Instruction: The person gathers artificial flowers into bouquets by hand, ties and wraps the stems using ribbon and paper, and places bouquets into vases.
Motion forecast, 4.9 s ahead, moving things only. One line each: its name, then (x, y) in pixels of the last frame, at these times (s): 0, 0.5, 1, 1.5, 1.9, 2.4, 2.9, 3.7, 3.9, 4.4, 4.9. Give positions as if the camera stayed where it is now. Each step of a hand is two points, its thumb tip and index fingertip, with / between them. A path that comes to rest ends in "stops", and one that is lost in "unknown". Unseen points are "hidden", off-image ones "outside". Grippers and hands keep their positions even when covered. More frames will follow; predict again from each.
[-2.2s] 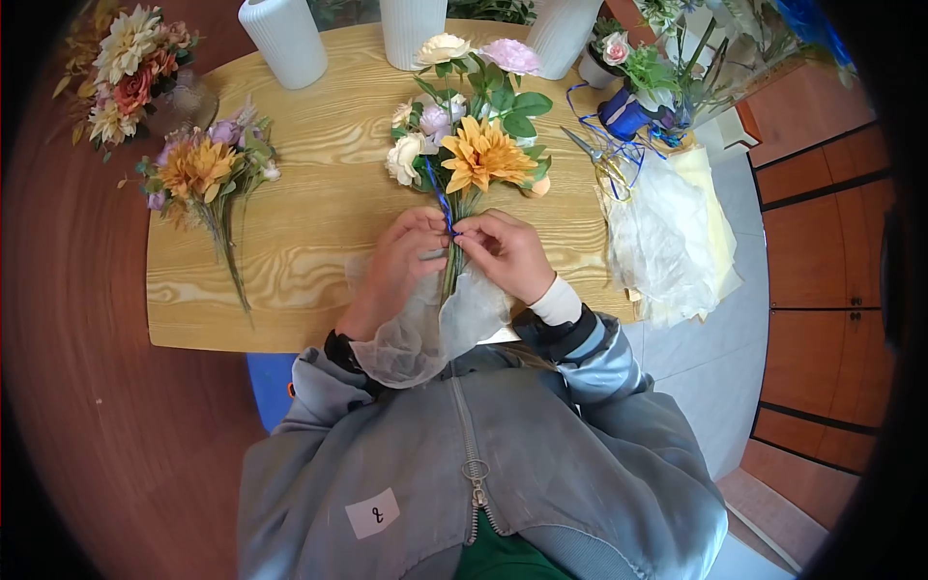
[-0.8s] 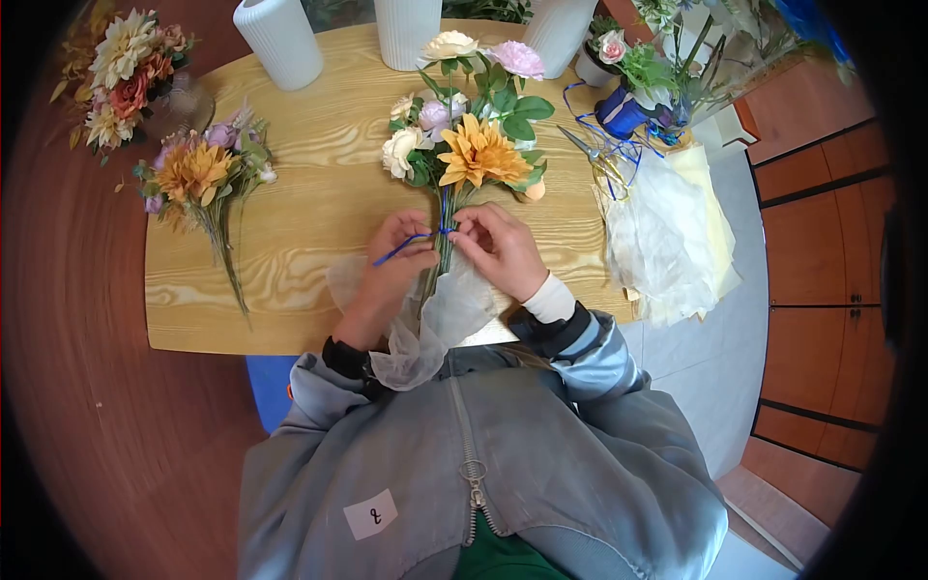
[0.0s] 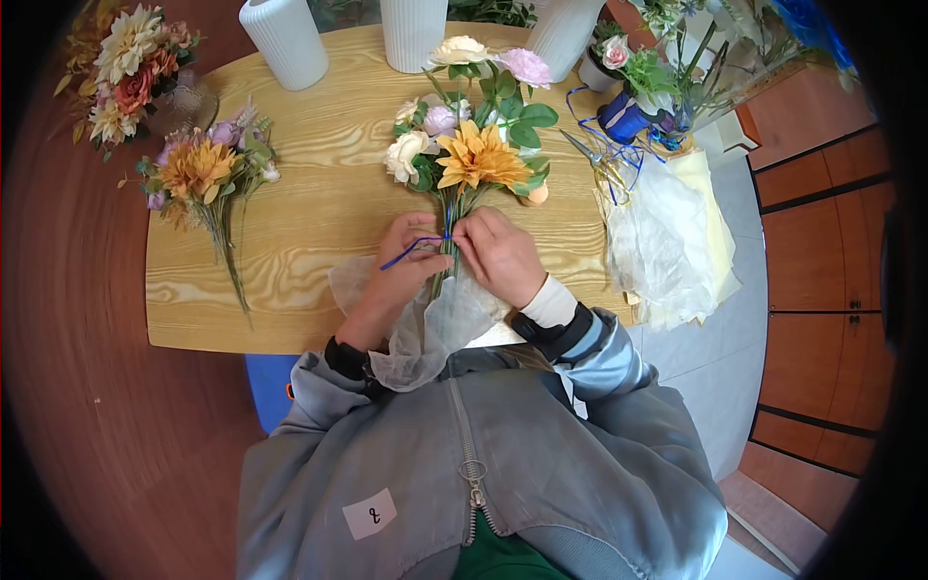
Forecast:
bouquet with orange dahlia and pink and cream flowers: (470, 145) (469, 143) (514, 153) (455, 133) (440, 133) (424, 114) (278, 155) (268, 136) stops
blue ribbon tie: (436, 239) (455, 229) (468, 232) (502, 243) (615, 161) hidden hidden hidden hidden hidden hidden
translucent white wrapping sheet: (423, 319) (428, 321) (418, 312) (401, 305) (408, 306) (408, 297) (442, 236) (494, 241) (509, 239) (551, 237) (611, 228)
left hand: (450, 262)/(433, 218) (447, 255)/(443, 227) (453, 254)/(446, 231) (425, 244)/(418, 217) (420, 236)/(423, 227) (395, 222)/(400, 212) (276, 246)/(275, 233) (284, 220)/(254, 205) (472, 236)/(458, 190) (583, 176)/(585, 177) (615, 102)/(612, 104)
right hand: (463, 241)/(467, 235) (475, 232)/(474, 228) (487, 241)/(488, 237) (542, 221)/(525, 210) (635, 166)/(636, 143) (447, 303)/(436, 297) (535, 211)/(534, 210) (588, 211)/(592, 206) (585, 213)/(590, 207) (649, 217)/(654, 188) (712, 228)/(709, 226)

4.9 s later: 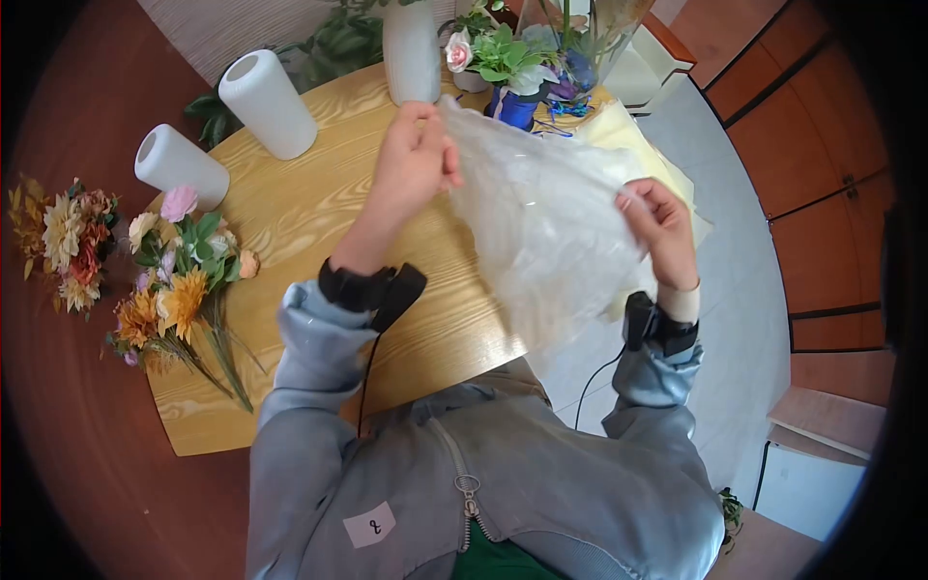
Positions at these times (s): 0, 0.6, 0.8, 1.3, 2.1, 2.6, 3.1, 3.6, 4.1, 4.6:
translucent white wrapping sheet: (544, 225) (582, 200) (602, 189) stops
bouquet of cream roses and pale blue flowers: outside outside outside outside outside outside outside outside (233, 204) (310, 203)
blue ribbon tie: hidden hidden hidden hidden hidden hidden hidden hidden (340, 319) (372, 280)
translucent white wrapping sheet: hidden hidden hidden hidden hidden hidden hidden hidden (341, 361) (374, 328)
left hand: (443, 118)/(446, 119) (571, 218)/(581, 210) (546, 178)/(553, 169) (389, 9)/(386, 0) (378, 1)/outside outside outside (268, 65)/(259, 33) (292, 250)/(283, 220) (342, 261)/(337, 247)
right hand: (622, 200)/(619, 198) (618, 213)/(616, 192) (614, 182)/(610, 161) (408, 37)/(432, 13) outside outside outside (292, 76)/(281, 18) (327, 248)/(348, 210) (378, 232)/(386, 211)

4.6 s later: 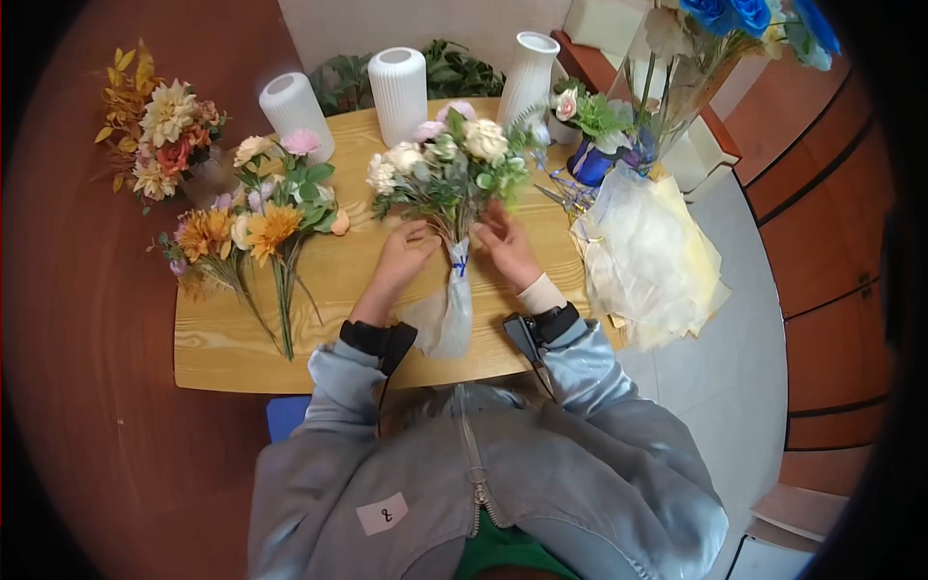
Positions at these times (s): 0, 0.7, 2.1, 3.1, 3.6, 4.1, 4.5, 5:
bouquet of cream roses and pale blue flowers: (450, 174) (429, 180) (425, 178) (425, 177) (422, 178) (451, 174) (443, 174) (440, 176)
blue ribbon tie: (458, 265) (445, 277) (439, 267) (433, 268) (428, 264) (427, 257) (422, 262) (423, 264)
translucent white wrapping sheet: (447, 307) (438, 321) (434, 319) (431, 320) (420, 314) (421, 300) stops
left hand: (439, 240)/(432, 230) (442, 264)/(440, 268) (433, 259)/(438, 269) (429, 275)/(427, 279) (421, 273)/(420, 269) (432, 279)/(433, 279) (419, 283)/(419, 279) (418, 286)/(419, 283)
right hand: (478, 224)/(485, 212) (438, 284)/(460, 282) (449, 272)/(447, 263) (440, 265)/(440, 265) (437, 262)/(441, 264) (445, 246)/(440, 244) (436, 268)/(437, 263) (436, 272)/(439, 269)

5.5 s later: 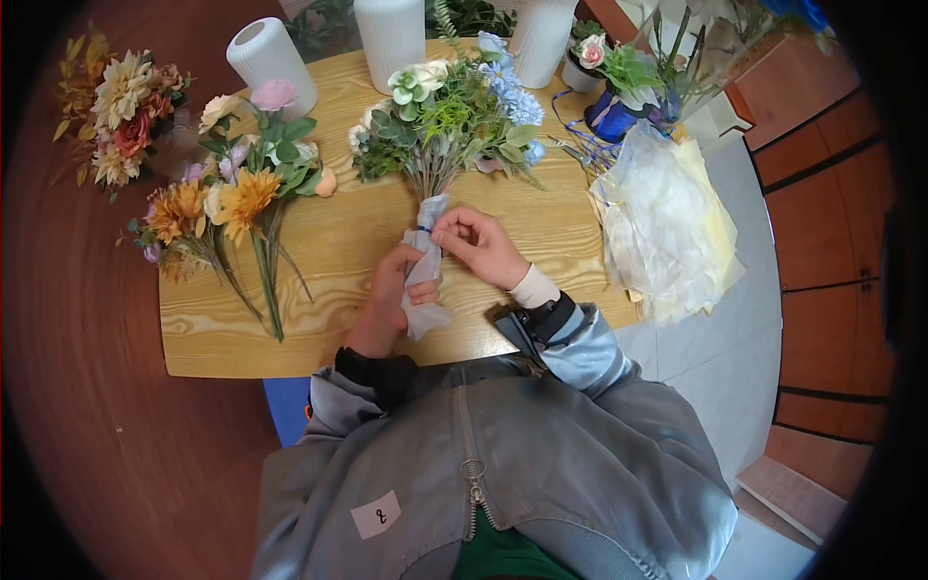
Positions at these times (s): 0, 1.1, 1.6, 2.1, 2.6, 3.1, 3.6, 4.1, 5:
blue ribbon tie: (425, 229) (626, 149) hidden hidden hidden hidden hidden hidden hidden
translucent white wrapping sheet: (423, 278) (437, 277) (465, 278) (488, 273) (482, 286) (494, 279) (491, 300) (585, 253) (661, 222)
blue ribbon tie: hidden hidden hidden hidden hidden (466, 237) (470, 250) (421, 233) (442, 223)
left hand: (420, 250)/(425, 256) (425, 247)/(426, 232) (435, 225)/(439, 227) (458, 246)/(467, 224) (454, 261)/(454, 249) (423, 284)/(412, 282) (472, 227)/(453, 232) (430, 207)/(424, 221) (438, 227)/(442, 225)
right hand: (438, 239)/(439, 234) (620, 155)/(621, 138) (455, 254)/(461, 243) (496, 234)/(495, 212) (481, 251)/(465, 230) (570, 235)/(567, 227) (503, 235)/(510, 219) (656, 199)/(658, 200) (565, 215)/(560, 207)

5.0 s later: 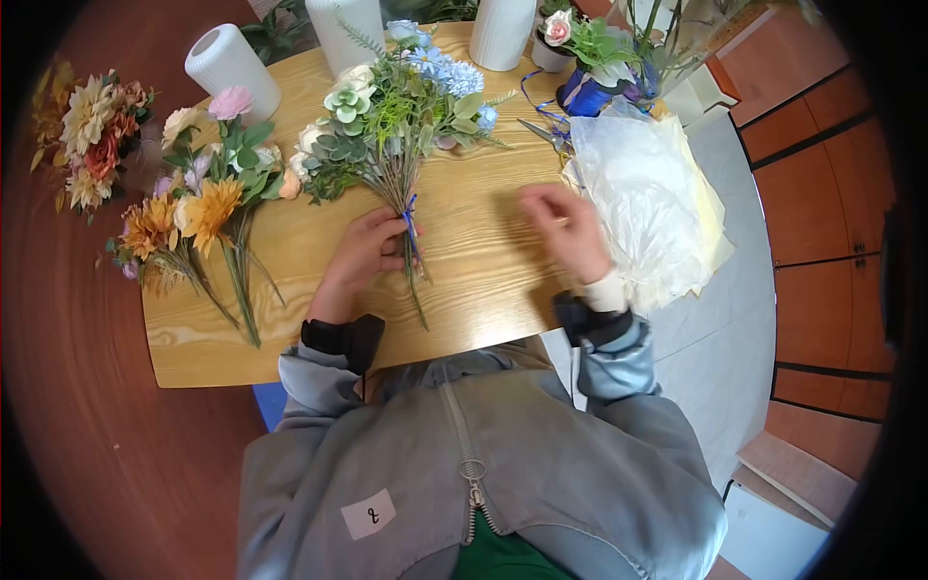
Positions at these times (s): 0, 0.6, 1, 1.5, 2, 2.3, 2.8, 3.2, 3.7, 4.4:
bouquet of cream roses and pale blue flowers: (392, 128) (386, 130) (398, 132) (392, 136) (396, 139) (396, 136) (395, 139) (397, 136) (392, 136) (213, 176)
blue ribbon tie: (409, 217) (411, 225) (413, 223) (409, 228) (407, 239) (403, 236) (409, 238) (513, 202) hidden hidden
left hand: (403, 222)/(409, 220) (403, 234)/(406, 226) (413, 231)/(400, 237) (390, 222)/(396, 227) (422, 257)/(411, 243) (418, 252)/(412, 237) (415, 254)/(413, 242) (409, 250)/(408, 238) (404, 230)/(413, 236) (228, 291)/(227, 270)
right hand: (536, 202)/(530, 192) (419, 244)/(431, 242) (425, 246)/(429, 240) (430, 237)/(431, 235) (433, 230)/(426, 216) (427, 241)/(427, 232) (433, 246)/(436, 241) (548, 165)/(540, 165) (585, 151)/(588, 143) (278, 286)/(277, 277)

